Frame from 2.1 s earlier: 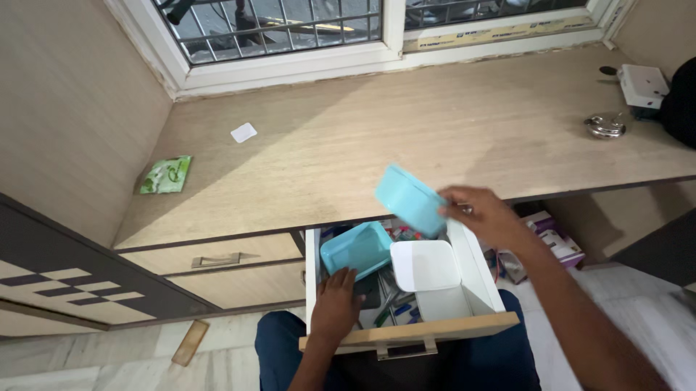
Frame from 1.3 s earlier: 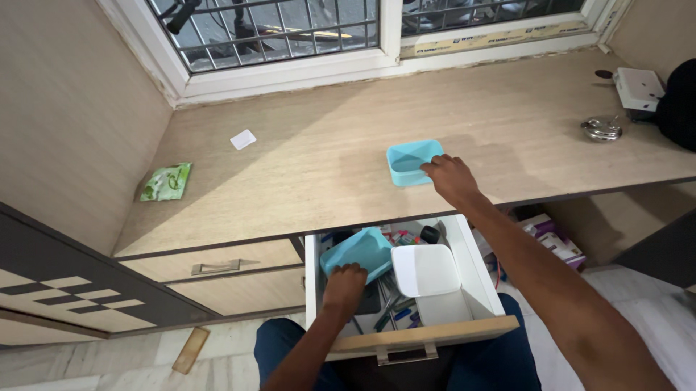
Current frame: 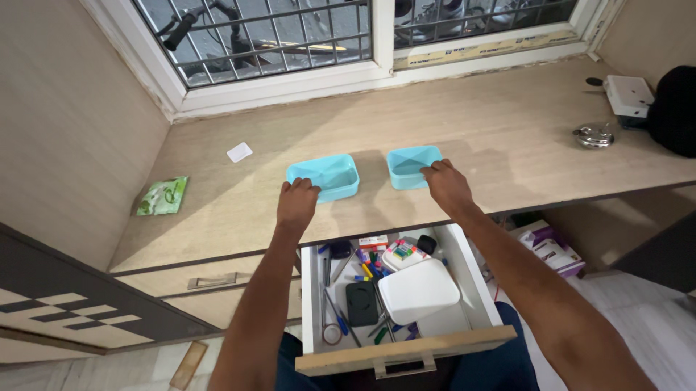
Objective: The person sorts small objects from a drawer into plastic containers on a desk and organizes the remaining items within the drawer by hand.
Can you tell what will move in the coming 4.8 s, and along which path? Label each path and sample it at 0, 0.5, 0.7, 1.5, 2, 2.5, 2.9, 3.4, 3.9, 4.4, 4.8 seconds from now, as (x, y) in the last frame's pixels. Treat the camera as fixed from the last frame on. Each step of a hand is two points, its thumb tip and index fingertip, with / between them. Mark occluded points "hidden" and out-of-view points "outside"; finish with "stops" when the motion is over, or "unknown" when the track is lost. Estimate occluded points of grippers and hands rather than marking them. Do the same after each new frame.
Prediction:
large white lid: (419, 290) (419, 290) (410, 293) (453, 174) (486, 165) (483, 172) (484, 172) (493, 169) stops
flat dark power bank: (362, 303) (362, 303) (362, 303) (363, 302) (362, 304) (365, 303) (363, 303) (363, 303) (361, 286) (320, 257) (252, 213)
left hand: (313, 197)/(318, 193) (337, 228)/(338, 211) (360, 271)/(366, 260) (371, 307)/(357, 276) (369, 309)/(355, 274) (379, 309)/(352, 278) (375, 308)/(353, 281) (378, 308)/(352, 278) (373, 296)/(358, 268) (332, 257)/(323, 232) (269, 221)/(251, 196)
right hand: (428, 179)/(423, 172) (412, 223)/(412, 218) (413, 297)/(399, 268) (473, 161)/(473, 141) (505, 159)/(512, 146) (501, 168)/(506, 151) (460, 188)/(466, 175) (467, 184)/(468, 173) (438, 228)/(439, 221) (422, 253)/(418, 246) (418, 257)/(417, 251)

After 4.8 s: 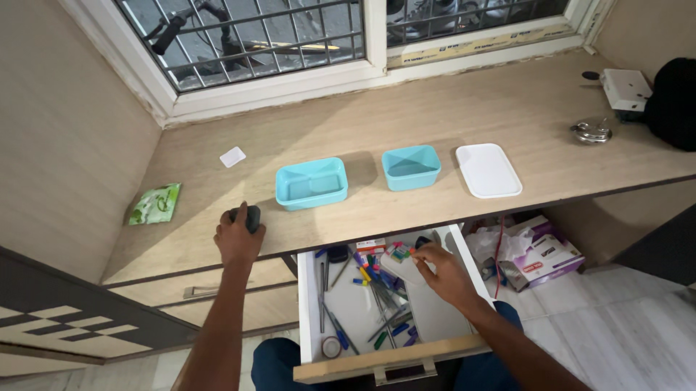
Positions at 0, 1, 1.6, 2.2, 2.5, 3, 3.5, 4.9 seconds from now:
small black earbud case: (423, 242) (423, 242) (421, 243) (402, 255) (390, 270) (260, 219) (237, 212) (230, 215)
left hand: (264, 227)/(245, 202) (332, 262)/(334, 254) (371, 273)/(374, 269) (391, 278)/(384, 242) (401, 284)/(394, 250) (271, 222)/(256, 204) (245, 218)/(225, 196) (378, 274)/(379, 264)
right hand: (415, 261)/(414, 255) (417, 267)/(417, 264) (426, 255)/(414, 240) (411, 254)/(408, 242) (401, 270)/(396, 262) (407, 274)/(404, 269) (421, 257)/(422, 254) (405, 267)/(396, 251)

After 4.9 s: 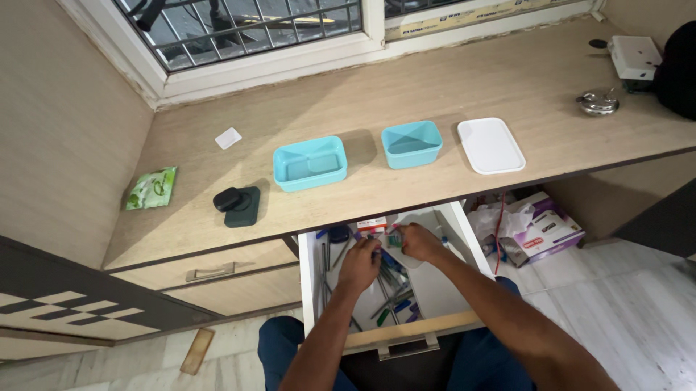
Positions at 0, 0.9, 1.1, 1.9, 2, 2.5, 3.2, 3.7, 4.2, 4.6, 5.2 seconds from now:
pair of pink erasers: hidden hidden hidden hidden hidden hidden hidden hidden (398, 243) (409, 221) (428, 183)
left hand: (378, 254)/(379, 244) (380, 260)/(382, 243) (384, 257)/(384, 239) (402, 256)/(404, 243) (402, 258)/(405, 244) (403, 259)/(404, 244) (390, 247)/(391, 233) (391, 243)/(388, 235) (385, 243)/(386, 233) (378, 237)/(379, 233) (403, 197)/(396, 177)
right hand: (405, 246)/(395, 230) (394, 256)/(403, 229) (401, 249)/(404, 230) (443, 174)/(442, 160) (441, 174)/(440, 158) (441, 200)/(442, 191) (433, 184)/(434, 178) (417, 204)/(418, 202) (404, 246)/(397, 232) (396, 243)/(392, 239) (429, 190)/(424, 180)

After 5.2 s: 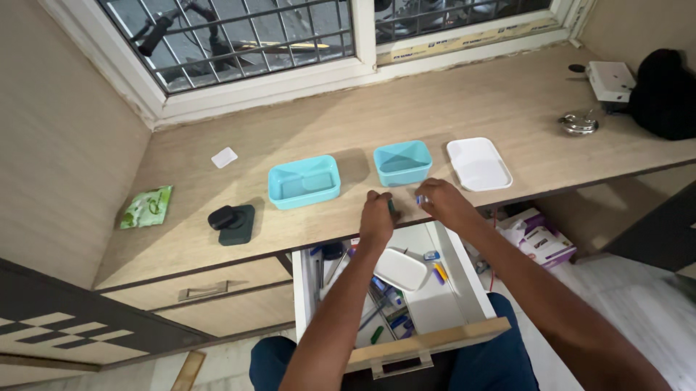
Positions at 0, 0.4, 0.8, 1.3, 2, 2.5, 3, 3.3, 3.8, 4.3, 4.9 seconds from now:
small turquoise container: (402, 163) (402, 163) (402, 163) (402, 163) (400, 161) (415, 150) stops
large turquoise container: (304, 181) (304, 181) (304, 181) (299, 181) (287, 175) stops
large white lid: (478, 164) (478, 164) (478, 164) (478, 164) (478, 164) (478, 164) (480, 168) (478, 174) (479, 174) (482, 141) (346, 205)
small white lid: (400, 269) (400, 269) (400, 269) (400, 269) (400, 269) (396, 265) (395, 241) (364, 194) (378, 173) (387, 176) (388, 175)
left hand: (397, 215)/(390, 195) (378, 225)/(385, 213) (349, 268)/(357, 264) (295, 206)/(297, 193) (311, 207)/(310, 186) (394, 290)/(406, 271) (388, 256)/(398, 240) (356, 194)/(350, 183) (376, 177)/(372, 172) (378, 187)/(366, 176) (291, 207)/(288, 202)
right hand: (422, 207)/(417, 198) (420, 197)/(412, 197) (398, 229)/(398, 228) (402, 273)/(403, 271) (425, 171)/(420, 156) (430, 163)/(431, 153) (468, 202)/(477, 194) (471, 221)/(473, 197) (488, 202)/(483, 194) (499, 165)/(500, 159) (369, 230)/(367, 226)

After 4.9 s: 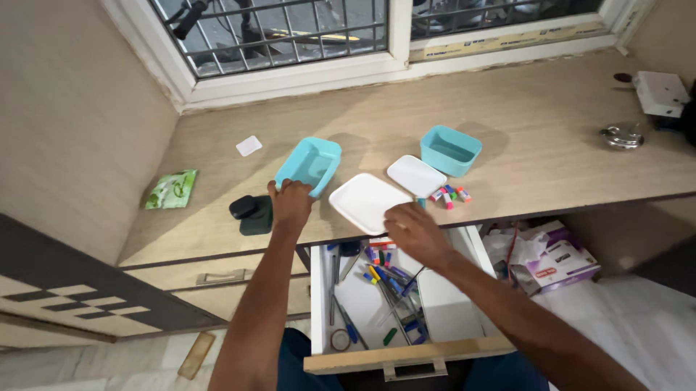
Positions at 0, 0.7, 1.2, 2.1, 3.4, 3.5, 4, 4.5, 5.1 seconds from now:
large white lid: (370, 203) (332, 195) (330, 204) stops
white and orange product box: (382, 243) (382, 243) (382, 243) (378, 245) (367, 273) (335, 252) (211, 168) (214, 182) (214, 191)
left hand: (311, 200)/(309, 195) (324, 200)/(324, 188) (353, 227)/(348, 211) (383, 283)/(383, 280) (354, 260)/(347, 239) (318, 247)/(309, 229) (210, 168)/(186, 167) (208, 182)/(200, 180) (222, 202)/(205, 199)
right hand: (391, 231)/(390, 226) (333, 228)/(325, 219) (428, 263)/(425, 257) (376, 236)/(378, 225) (403, 289)/(400, 260) (402, 283)/(401, 265) (404, 287)/(404, 282) (406, 287)/(405, 283) (415, 275)/(415, 271)

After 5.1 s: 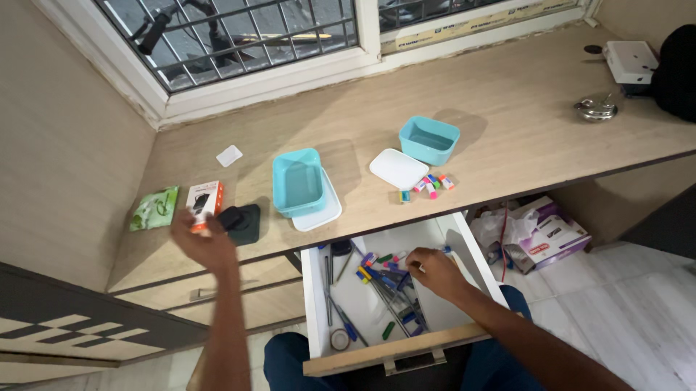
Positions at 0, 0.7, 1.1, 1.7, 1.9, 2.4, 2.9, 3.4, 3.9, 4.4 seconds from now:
pink and white eraser: hidden hidden hidden hidden hidden hidden hidden (390, 259) (402, 259) (450, 198)
left hand: (208, 216)/(190, 215) (374, 259)/(374, 257) (371, 265)/(373, 259) (371, 262)/(372, 257) (370, 262)/(370, 257) (366, 260)/(365, 257) (371, 259)/(368, 251) (369, 262)/(370, 258) (381, 261)/(382, 251) (391, 259)/(393, 244)
right hand: (409, 267)/(409, 264) (414, 261)/(408, 254) (401, 262)/(397, 258) (401, 239)/(405, 242) (395, 256)/(403, 255) (389, 264)/(394, 260) (387, 263)/(391, 259) (391, 265)/(388, 259) (404, 267)/(396, 256) (443, 201)/(446, 192)

